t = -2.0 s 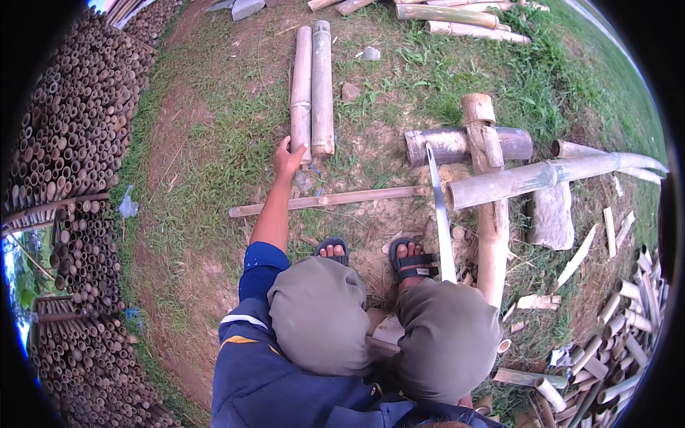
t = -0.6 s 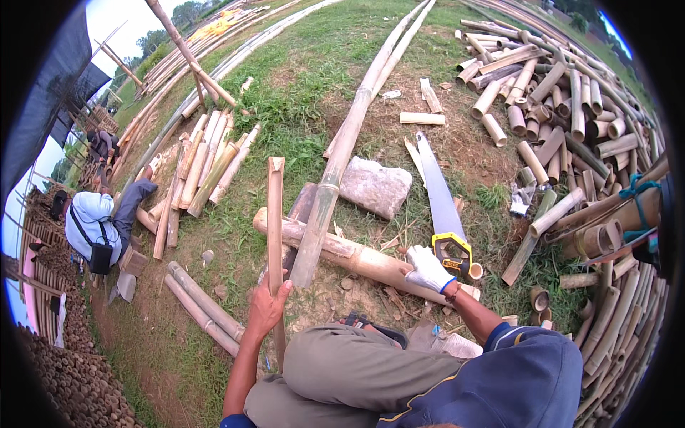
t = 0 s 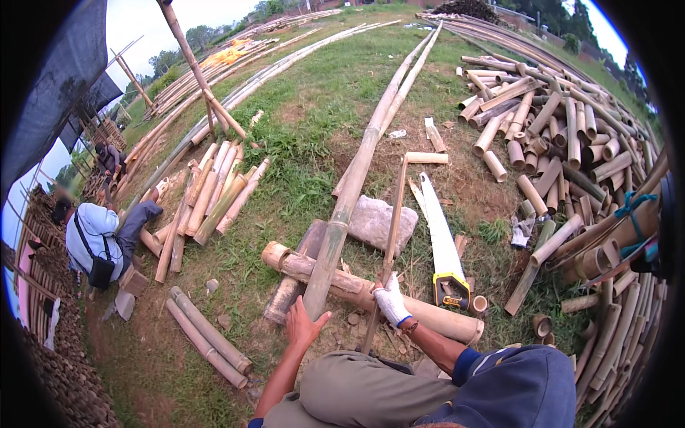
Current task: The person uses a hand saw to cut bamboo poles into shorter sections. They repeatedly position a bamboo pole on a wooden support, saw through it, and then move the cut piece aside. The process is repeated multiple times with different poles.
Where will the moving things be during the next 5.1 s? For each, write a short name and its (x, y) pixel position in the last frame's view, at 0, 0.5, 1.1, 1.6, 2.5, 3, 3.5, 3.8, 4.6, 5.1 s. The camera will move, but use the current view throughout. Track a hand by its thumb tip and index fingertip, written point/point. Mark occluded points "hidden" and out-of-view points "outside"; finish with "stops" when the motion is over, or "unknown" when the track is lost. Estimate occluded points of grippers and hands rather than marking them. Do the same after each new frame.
thin flat bamboo stick: (390, 257) (387, 262) (400, 254) (328, 292) (269, 371) (270, 364) stops
long bamboo pole: (359, 171) (352, 171) (325, 215) (300, 272) (296, 293) (305, 264) (317, 229) (320, 225) (316, 234) (317, 236)
left hand: (328, 314)/(298, 297) (318, 316)/(297, 307) outside/(247, 427) (291, 386)/(268, 366) (259, 420)/(242, 415) (261, 413)/(247, 404) (262, 401)/(248, 392) (279, 360)/(251, 338) (286, 363)/(262, 339) (293, 349)/(263, 327)
right hand: (374, 283)/(380, 276) (376, 287)/(384, 279) (383, 286)/(385, 280) (316, 287)/(316, 288) (278, 319)/(284, 325) (285, 322)/(286, 327) (288, 331)/(273, 319) (284, 326)/(279, 318) (289, 341)/(275, 332) (453, 298)/(459, 289)

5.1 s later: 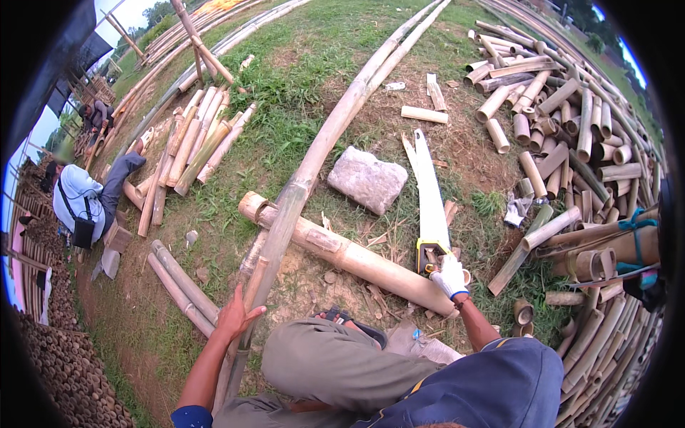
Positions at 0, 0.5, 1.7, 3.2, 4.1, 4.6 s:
hand saw with yellow and black handle: (431, 209) (425, 206) (274, 263) (277, 256) (258, 265) (269, 262)
thin flat bamboo stick: (240, 321) (236, 322) (235, 348) (235, 345) hidden hidden
left hand: (266, 309)/(238, 284) (269, 307)/(234, 281) (274, 301)/(248, 282) (275, 298)/(249, 285) (278, 285)/(259, 271) (278, 286)/(255, 271)
right hand: (434, 268)/(441, 259) (430, 276)/(431, 261) (337, 279)/(332, 268) (338, 289)/(326, 269) (300, 293)/(291, 270) (315, 293)/(303, 271)

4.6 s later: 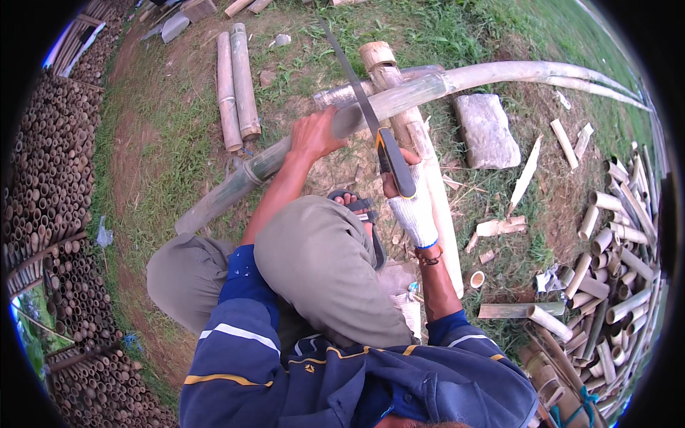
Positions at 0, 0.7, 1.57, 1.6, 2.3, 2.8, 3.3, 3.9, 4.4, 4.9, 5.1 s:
hand saw with yellow and black handle: (370, 116) (383, 158) (363, 202) (359, 195) (369, 165) (390, 206) (375, 185) (361, 151) (341, 103) (352, 124) (353, 131)
long bamboo pole: (439, 83) (433, 85) (410, 97) (411, 95) (430, 94) (429, 96) (423, 95) (424, 95) (431, 95) stops
left hand: (343, 141)/(333, 110) (334, 145)/(330, 117) (313, 162)/(303, 135) (313, 163)/(303, 136) (332, 155)/(324, 128) (332, 158)/(323, 133) (327, 155)/(320, 133) (333, 153)/(321, 130) (338, 152)/(327, 128) stops
right hand: (383, 181)/(391, 152) (410, 239)/(417, 211) (385, 278)/(396, 243) (382, 265)/(391, 231) (395, 241)/(400, 204) (415, 287)/(421, 261) (400, 252)/(403, 221) (396, 236)/(399, 203) (374, 172)/(375, 140) (380, 200)/(387, 165) (379, 205)/(383, 169)

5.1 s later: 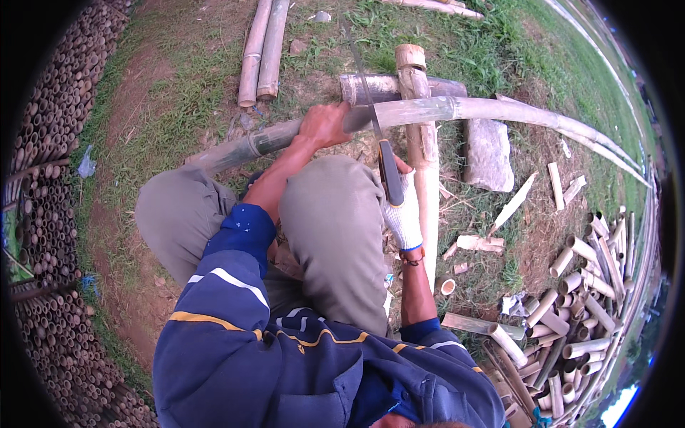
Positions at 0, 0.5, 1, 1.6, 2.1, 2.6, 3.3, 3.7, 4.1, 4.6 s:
hand saw with yellow and black handle: (374, 118) (372, 109) (379, 146) (380, 161) (390, 206) (383, 160) (387, 193) (378, 98) (386, 201) (375, 140)
right hand: (379, 192)/(392, 159) (385, 173)/(396, 140) (385, 220)/(399, 191) (389, 232)/(400, 208) (403, 273)/(408, 257) (388, 239)/(401, 212) (390, 257)/(403, 232) (386, 161)/(398, 135) (394, 277)/(405, 255) (381, 214)/(394, 187)

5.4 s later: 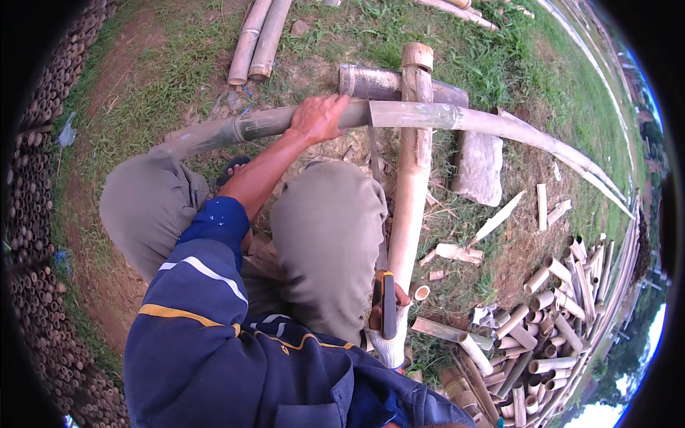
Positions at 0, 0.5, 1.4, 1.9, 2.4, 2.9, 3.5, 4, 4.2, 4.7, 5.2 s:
hand saw with yellow and black handle: (379, 209) (369, 123) (376, 201) (371, 178) (366, 96) (370, 148) (373, 176) (376, 220) (373, 152) (374, 212) (369, 172)
right hand: (372, 295)/(390, 271) (366, 197)/(383, 171) (374, 272)/(387, 249) (371, 252)/(385, 229) (366, 173)/(381, 147) (373, 215)/(389, 187) (373, 247)/(387, 221) (374, 294)/(390, 265) (371, 222)/(387, 195) (368, 288)/(388, 263) (366, 243)/(380, 220)

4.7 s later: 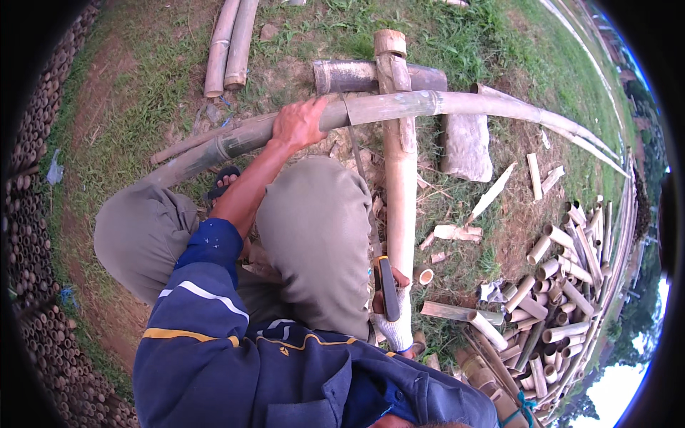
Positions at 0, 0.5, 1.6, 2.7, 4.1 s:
hand saw with yellow and black handle: (367, 203) (356, 165) (366, 206) (351, 133) (353, 179)
right hand: (371, 279)/(387, 252) (362, 235)/(374, 211) (368, 281)/(385, 255) (348, 194)/(363, 163) (351, 246)/(365, 217)

